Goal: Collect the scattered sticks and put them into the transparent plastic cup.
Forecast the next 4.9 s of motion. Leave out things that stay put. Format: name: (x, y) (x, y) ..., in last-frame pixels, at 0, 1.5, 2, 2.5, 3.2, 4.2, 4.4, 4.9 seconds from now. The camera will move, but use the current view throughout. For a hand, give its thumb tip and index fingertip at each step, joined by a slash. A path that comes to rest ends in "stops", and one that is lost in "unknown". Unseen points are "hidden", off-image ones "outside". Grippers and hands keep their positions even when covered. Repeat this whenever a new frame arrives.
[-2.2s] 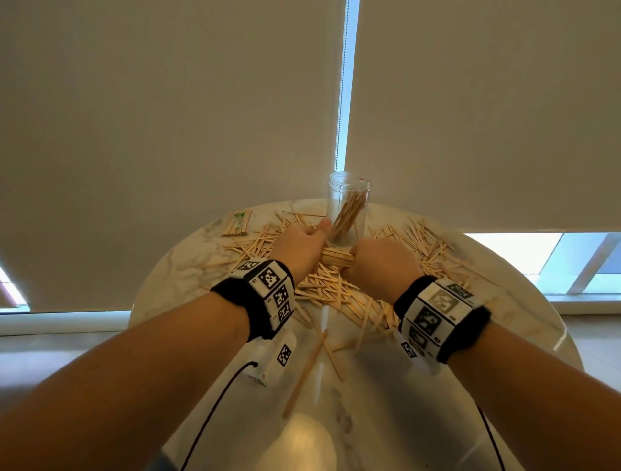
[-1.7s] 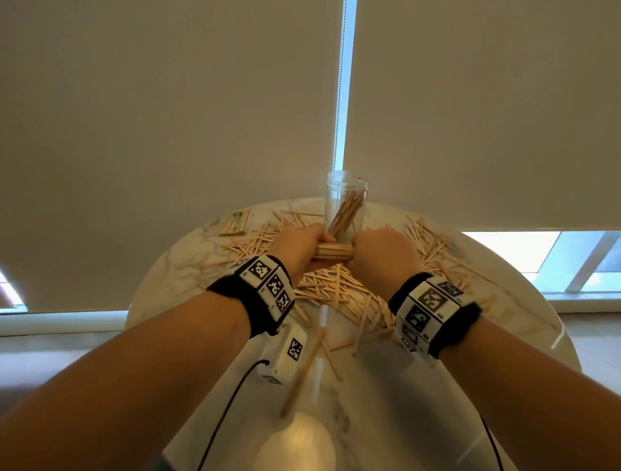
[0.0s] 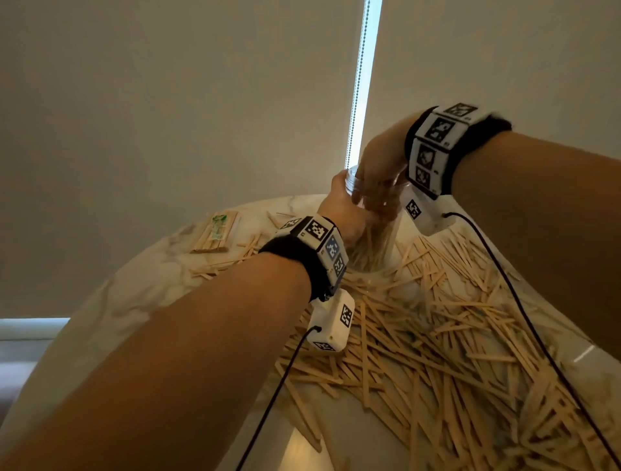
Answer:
bundle of wooden sticks: hidden (428, 435) (437, 443) (445, 431) (357, 354) (358, 304) (365, 313) (417, 347)
left hand: (387, 218)/(348, 175) outside (306, 423)/(285, 432) (318, 358)/(325, 377) (378, 302)/(378, 326) (358, 288)/(387, 302) (363, 280)/(397, 293) (460, 360)/(454, 364)
right hand: (364, 192)/(370, 188) (417, 416)/(441, 395) (411, 401)/(432, 401) (439, 395)/(441, 412) (363, 363)/(352, 366) (397, 269)/(397, 256) (396, 253)/(398, 239) (440, 212)/(411, 239)

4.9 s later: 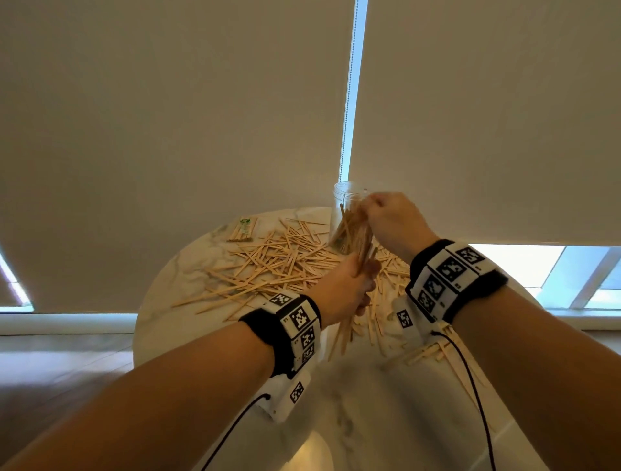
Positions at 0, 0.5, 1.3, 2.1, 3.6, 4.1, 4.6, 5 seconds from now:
bundle of wooden sticks: (359, 262) (318, 246) (325, 236) (345, 263) (344, 225) (354, 213) (354, 216) hidden
left hand: (378, 266)/(376, 269) (318, 218)/(320, 224) (333, 228)/(335, 233) (337, 232)/(340, 235) (321, 205)/(335, 231) (369, 212)/(333, 188) (352, 215)/(333, 188) (354, 219)/(323, 200)
right hand: (367, 197)/(357, 212) (327, 261)/(338, 248) (326, 257)/(322, 263) (346, 276)/(354, 287) (354, 214)/(356, 229) (346, 185)/(360, 184) (350, 194)/(350, 191) (358, 175)/(363, 178)

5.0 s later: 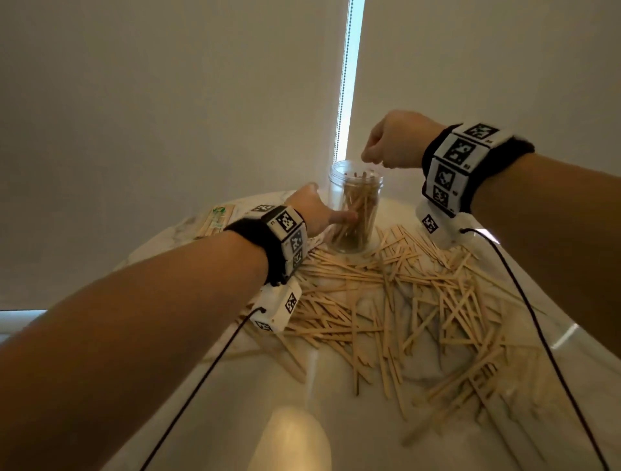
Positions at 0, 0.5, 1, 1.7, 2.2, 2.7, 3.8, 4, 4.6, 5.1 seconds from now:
bundle of wooden sticks: hidden hidden hidden (376, 356) (359, 332) (335, 346) (335, 322) (345, 336) (296, 308) (298, 313)
left hand: (358, 214)/(317, 186) (246, 467)/(246, 429) outside (382, 334)/(405, 356) (361, 333)/(376, 336) (351, 335)/(364, 341) (371, 312)/(360, 352) (381, 329)/(372, 358) (300, 257)/(308, 270) (307, 282)/(313, 287)
right hand: (364, 152)/(370, 156) (436, 375)/(482, 399) outside (530, 398)/(521, 397) (426, 343)/(467, 346) (415, 366)/(419, 373) (372, 265)/(381, 275) (360, 287)/(350, 317) (366, 329)/(394, 330) (388, 325)/(401, 325)

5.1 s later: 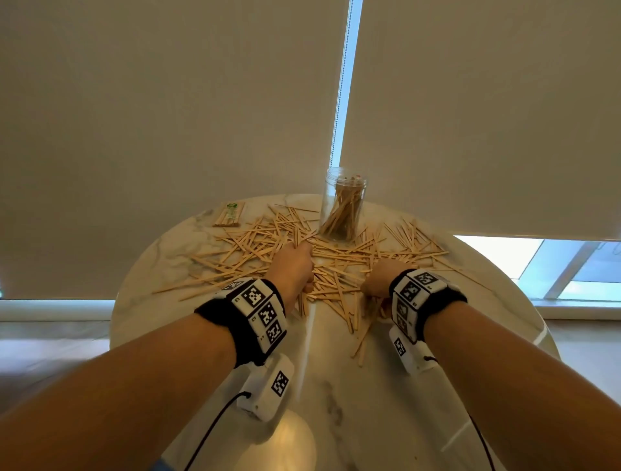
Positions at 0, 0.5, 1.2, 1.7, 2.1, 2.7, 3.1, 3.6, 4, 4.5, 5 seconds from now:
bundle of wooden sticks: (300, 272) (302, 276) (312, 247) (291, 241) (299, 234) (329, 244) (307, 240) (308, 237) (302, 213) (328, 190) (339, 210)
left hand: (307, 250)/(311, 253) (319, 258)/(322, 268) (323, 235)/(323, 248) (299, 229)/(303, 237) (307, 226)/(308, 241) (356, 257)/(349, 263) (322, 237)/(330, 252) (319, 221)/(334, 237) (316, 202)/(330, 231) (349, 186)/(339, 209) (363, 213)/(359, 217)
right hand: (366, 286)/(376, 288) (368, 293)/(372, 300) (319, 266)/(316, 271) (332, 264)/(332, 241) (341, 248)/(334, 229) (368, 223)/(355, 220) (372, 220)/(367, 237) (321, 250)/(318, 253) (309, 262)/(308, 269) (374, 131)/(367, 131) (350, 162)/(336, 180)

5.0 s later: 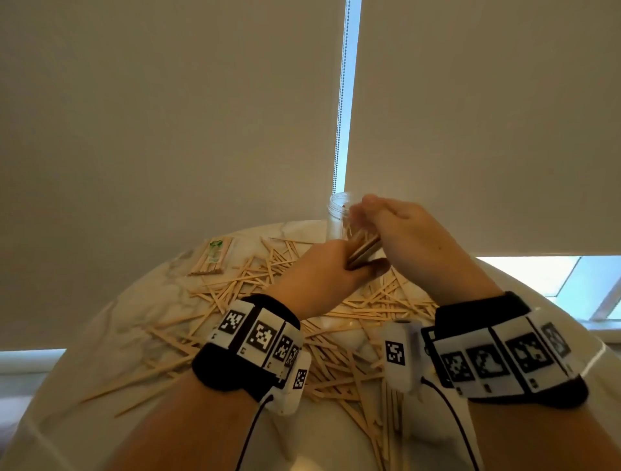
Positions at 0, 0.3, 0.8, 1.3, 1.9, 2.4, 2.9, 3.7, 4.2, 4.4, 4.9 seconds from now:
bundle of wooden sticks: (349, 260) (323, 246) (323, 216) (342, 252) (355, 236) (359, 232) (357, 236) hidden hidden hidden hidden
bundle of wooden sticks: hidden hidden hidden hidden hidden hidden hidden hidden (404, 417) (405, 432) (399, 423)
left hand: (386, 265)/(379, 269) (340, 194)/(351, 212) (323, 191)/(338, 205) (299, 192)/(331, 200) (297, 205)/(317, 211) (381, 234)/(326, 193) (362, 244)/(328, 197) (310, 290)/(292, 281) (225, 415)/(208, 363) (229, 402)/(230, 328) (258, 371)/(267, 351)
right hand: (362, 193)/(342, 218) (375, 177)/(363, 197) (325, 236)/(329, 251) (339, 269)/(353, 283) (365, 220)/(367, 254) (349, 198)/(370, 195) (346, 210)/(354, 204) (352, 277)/(371, 292) (370, 413)/(401, 405) (348, 427)/(399, 412) (375, 420)/(387, 402)

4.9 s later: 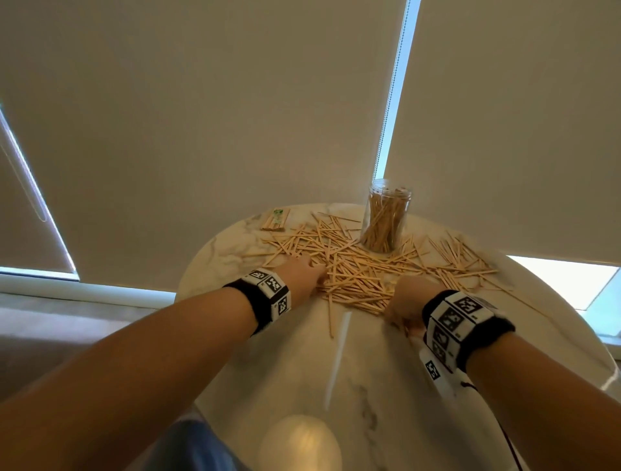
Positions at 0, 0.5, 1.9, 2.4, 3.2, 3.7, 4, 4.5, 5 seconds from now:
bundle of wooden sticks: hidden hidden (324, 266) (342, 237) (350, 244) (337, 235) (341, 233) (361, 241) (326, 222)
bundle of wooden sticks: (404, 320) (406, 323) (416, 308) (388, 259) (360, 257) (368, 240) (372, 230) (381, 211) (404, 211)
left hand: (314, 286)/(319, 278) (316, 283)/(315, 271) (331, 269)/(325, 264) (353, 240)/(357, 250) (374, 210)/(369, 241) (350, 224)/(353, 239) (354, 239)/(352, 241) (369, 242)/(373, 248) (333, 216)/(339, 223)
right hand: (389, 315)/(398, 311) (392, 314)/(402, 321) (419, 318)/(425, 338) (388, 275)/(380, 286) (354, 259)/(344, 271) (353, 259)/(358, 269) (357, 230)/(357, 226) (365, 206)/(370, 225) (396, 201)/(398, 214)

